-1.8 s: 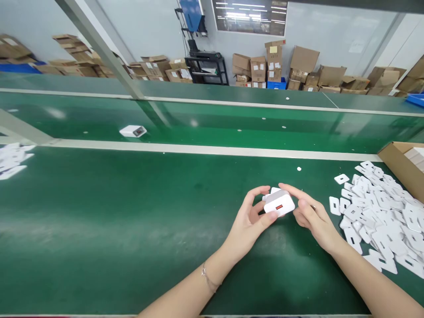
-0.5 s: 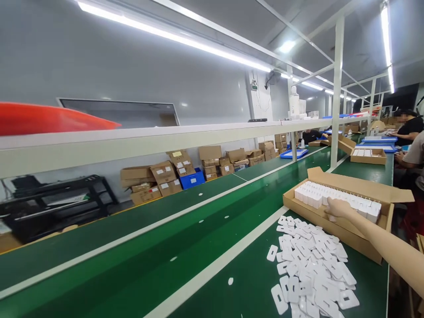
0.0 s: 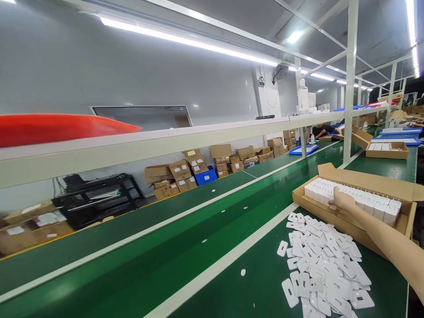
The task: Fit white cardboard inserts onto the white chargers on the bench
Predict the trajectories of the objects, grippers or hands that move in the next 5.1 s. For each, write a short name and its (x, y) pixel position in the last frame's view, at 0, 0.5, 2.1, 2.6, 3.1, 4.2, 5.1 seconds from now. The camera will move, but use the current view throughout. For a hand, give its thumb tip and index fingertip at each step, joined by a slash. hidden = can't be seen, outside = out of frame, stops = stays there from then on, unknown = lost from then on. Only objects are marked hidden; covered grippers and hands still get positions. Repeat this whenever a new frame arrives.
right hand: (330, 201)/(333, 198) (297, 228)/(292, 223) outside outside outside outside outside

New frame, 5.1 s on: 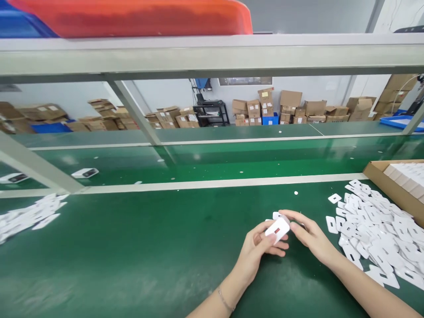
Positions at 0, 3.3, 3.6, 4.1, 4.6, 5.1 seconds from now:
white slotted insert: hidden hidden (349, 198) (284, 233) (281, 240) (280, 234)
black tweezers: hidden hidden hidden (315, 234) (308, 246) (302, 253)
right hand: (288, 223)/(278, 214) (352, 209)/(350, 206) (348, 207)/(345, 204) (291, 237)/(283, 227) (286, 245)/(281, 237) (295, 241)/(279, 232)

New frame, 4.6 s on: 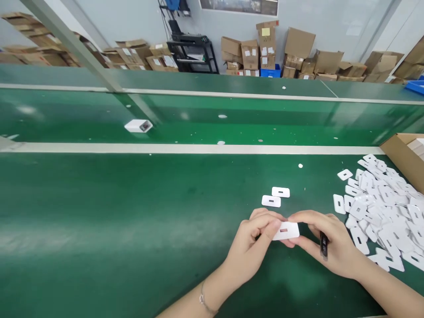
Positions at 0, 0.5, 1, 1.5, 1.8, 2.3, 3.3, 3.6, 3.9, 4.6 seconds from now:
white slotted insert: (285, 231) (282, 221) (276, 204) (284, 203) stops
white slotted insert: hidden hidden hidden hidden (360, 206) (281, 221) (285, 223) (284, 225) (286, 222) (286, 220)
black tweezers: (324, 245) (311, 246) (293, 225) (295, 230) (297, 234) (301, 243) (311, 241) (309, 246) (313, 239) (315, 238)
left hand: (283, 220)/(295, 243) (279, 220)/(294, 230) (266, 212)/(271, 202) (267, 212)/(273, 208) (270, 212)/(275, 212) (289, 231)/(291, 223) (287, 231)/(292, 217) (288, 220)/(294, 224) (291, 239)/(294, 214) (290, 241)/(295, 213)
right hand: (292, 238)/(286, 228) (301, 228)/(282, 218) (297, 212)/(278, 200) (354, 210)/(357, 205) (351, 212)/(350, 198) (288, 241)/(274, 215) (294, 235)/(285, 205) (292, 236)/(283, 215) (293, 232)/(285, 207) (293, 230)/(286, 206)

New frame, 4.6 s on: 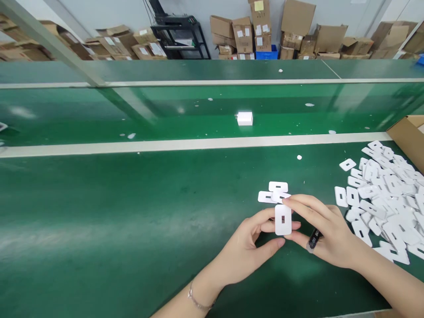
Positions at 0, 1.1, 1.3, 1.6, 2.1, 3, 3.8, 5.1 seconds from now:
white USB charger: (244, 118) (244, 118) (244, 118) (244, 118) (295, 106) (266, 212) (268, 219) (267, 211)
white slotted insert: (282, 197) (282, 197) (282, 197) (282, 197) (282, 197) (286, 200) (294, 207) (297, 209)
black tweezers: (314, 239) hidden hidden hidden hidden hidden (325, 234) (315, 252)

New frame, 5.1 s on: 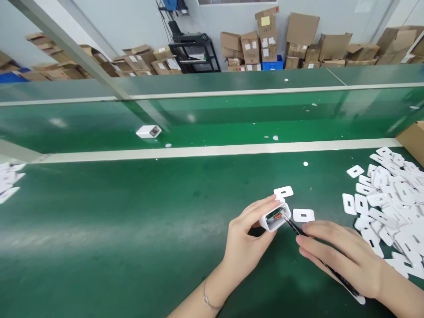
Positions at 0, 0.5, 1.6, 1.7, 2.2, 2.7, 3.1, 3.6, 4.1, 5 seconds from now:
white USB charger: (275, 216) (276, 217) (277, 217) (277, 216) (276, 218) (275, 215) (277, 217) (278, 217) (262, 207) (281, 231)
white slotted insert: (303, 215) (303, 215) (303, 215) (303, 215) (303, 215) (303, 215) (303, 215) (303, 215) (303, 215) (288, 230)
black tweezers: (323, 258) (324, 255) (329, 263) (336, 254) (326, 250) (323, 245) (327, 256) (332, 257) (343, 202) (343, 202)
left hand: (278, 223)/(283, 203) (279, 224)/(283, 205) (279, 224)/(285, 208) (280, 223)/(284, 206) (275, 223)/(284, 206) (274, 219)/(282, 204) (275, 224)/(285, 206) (280, 225)/(285, 208) (271, 211)/(266, 195) (279, 239)/(288, 214)
right hand: (314, 249)/(299, 245) (316, 247)/(301, 244) (317, 251)/(305, 257) (318, 244)/(308, 249) (316, 240)/(304, 245) (321, 238)/(304, 237) (311, 249)/(304, 255) (316, 252)/(308, 259) (338, 202)/(317, 195) (291, 239)/(276, 233)

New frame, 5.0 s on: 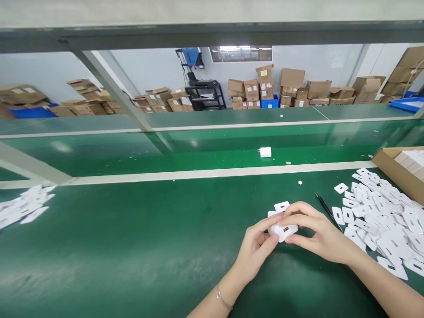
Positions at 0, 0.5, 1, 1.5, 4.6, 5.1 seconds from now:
white USB charger: (281, 229) (282, 228) (285, 221) (283, 219) hidden hidden
white USB charger: (266, 152) (266, 152) (266, 152) (266, 152) (340, 147) (275, 211)
left hand: (280, 234)/(286, 217) (281, 236)/(286, 218) (281, 231)/(282, 213) (282, 231)/(278, 207) unknown
right hand: (289, 237)/(277, 231) (290, 222)/(278, 212) (294, 222)/(282, 207) (293, 226)/(279, 212) (336, 147)/(335, 143) (284, 215)/(266, 220)

